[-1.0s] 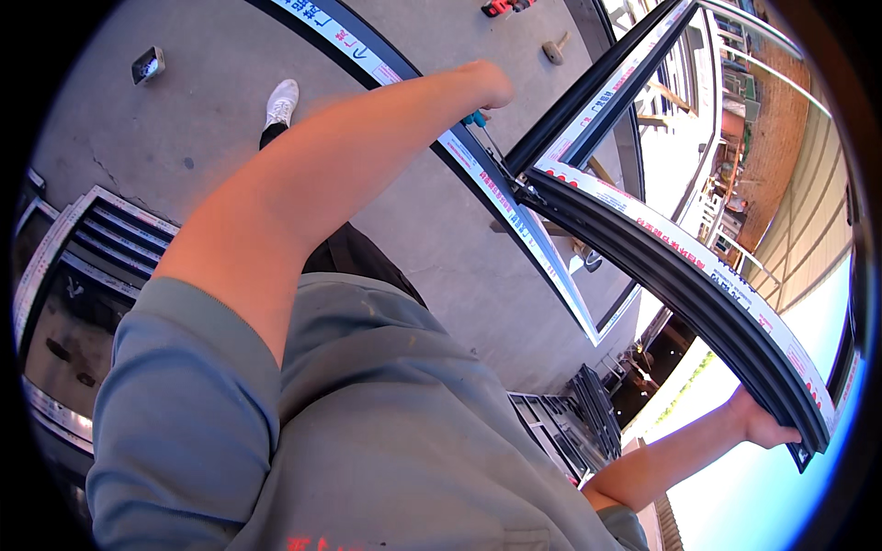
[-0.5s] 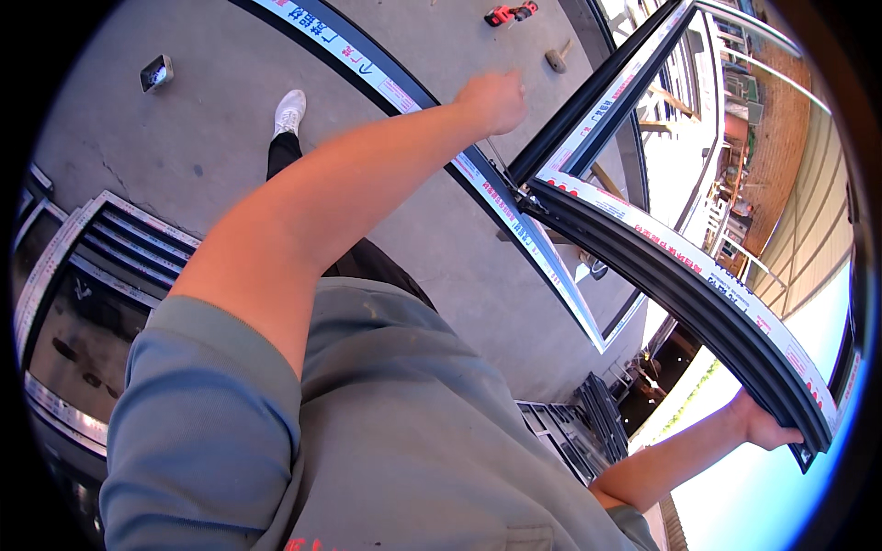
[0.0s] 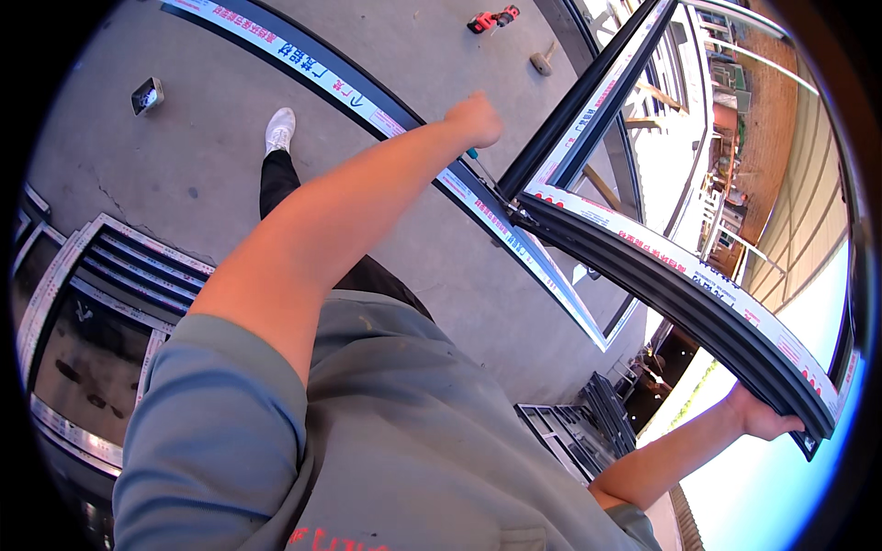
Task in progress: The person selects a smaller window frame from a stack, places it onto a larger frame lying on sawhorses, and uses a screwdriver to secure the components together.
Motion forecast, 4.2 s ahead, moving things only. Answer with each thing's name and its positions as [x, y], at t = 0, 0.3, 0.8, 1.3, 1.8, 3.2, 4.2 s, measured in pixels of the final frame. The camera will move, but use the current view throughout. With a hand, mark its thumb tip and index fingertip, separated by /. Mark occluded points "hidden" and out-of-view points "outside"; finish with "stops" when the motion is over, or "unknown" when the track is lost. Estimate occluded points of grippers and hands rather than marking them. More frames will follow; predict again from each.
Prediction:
teal-handled screwdriver: [477, 160] [481, 178] [481, 170] [494, 183] [486, 177] [433, 162] [422, 162]
small black window sash with white printed tape: [692, 281] [683, 277] [676, 282] [682, 277] [679, 279] [723, 334] [748, 353]
left hand: [494, 119]/[484, 106] [488, 157]/[489, 142] [504, 100]/[489, 111] [539, 131]/[522, 130] [512, 98]/[504, 113] [437, 147]/[420, 148] [428, 138]/[409, 140]
right hand: [810, 427]/[819, 371] [805, 427]/[815, 369] [800, 433]/[813, 379] [798, 430]/[813, 374] [793, 424]/[808, 376] [779, 444]/[785, 367] [775, 450]/[792, 360]

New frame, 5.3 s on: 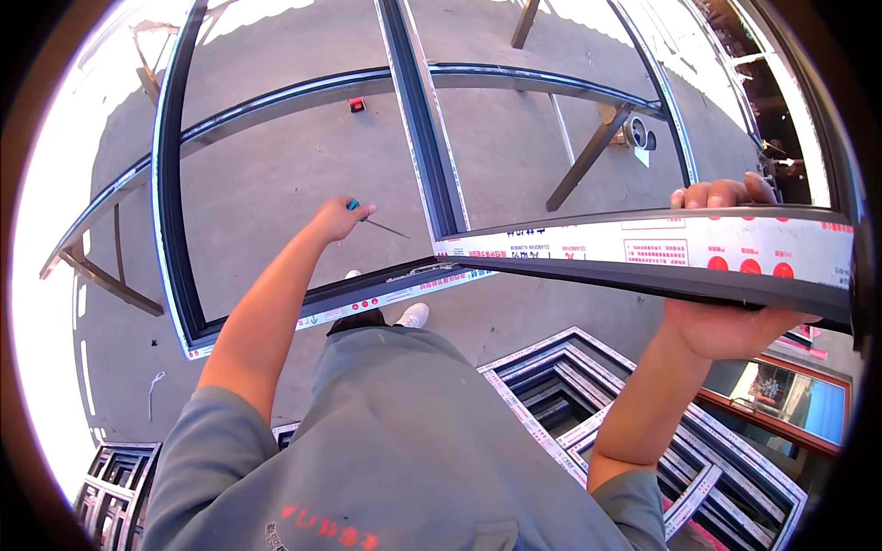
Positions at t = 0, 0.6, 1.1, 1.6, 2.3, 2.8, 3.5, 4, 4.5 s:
teal-handled screwdriver: [369, 220] [413, 219] [396, 222] [379, 230] [384, 236] [382, 233] [399, 232] stops
small black window sash with white printed tape: [634, 248] [620, 260] [612, 263] [606, 260] [605, 262] [603, 257] [607, 267] [604, 274] [606, 266]
left hand: [373, 204]/[355, 220] [420, 201]/[406, 203] [407, 204]/[391, 205] [386, 212]/[372, 214] [406, 194]/[387, 207] [387, 185]/[385, 191] [393, 197]/[394, 200] [403, 202]/[394, 204] [385, 200]/[374, 202]
right hand: [816, 329]/[756, 174] [811, 316]/[767, 194] [811, 309]/[770, 195] [810, 309]/[769, 199] [819, 318]/[769, 201] [822, 315]/[771, 198] [820, 298]/[778, 214] [808, 289]/[779, 213] [816, 295]/[777, 207]

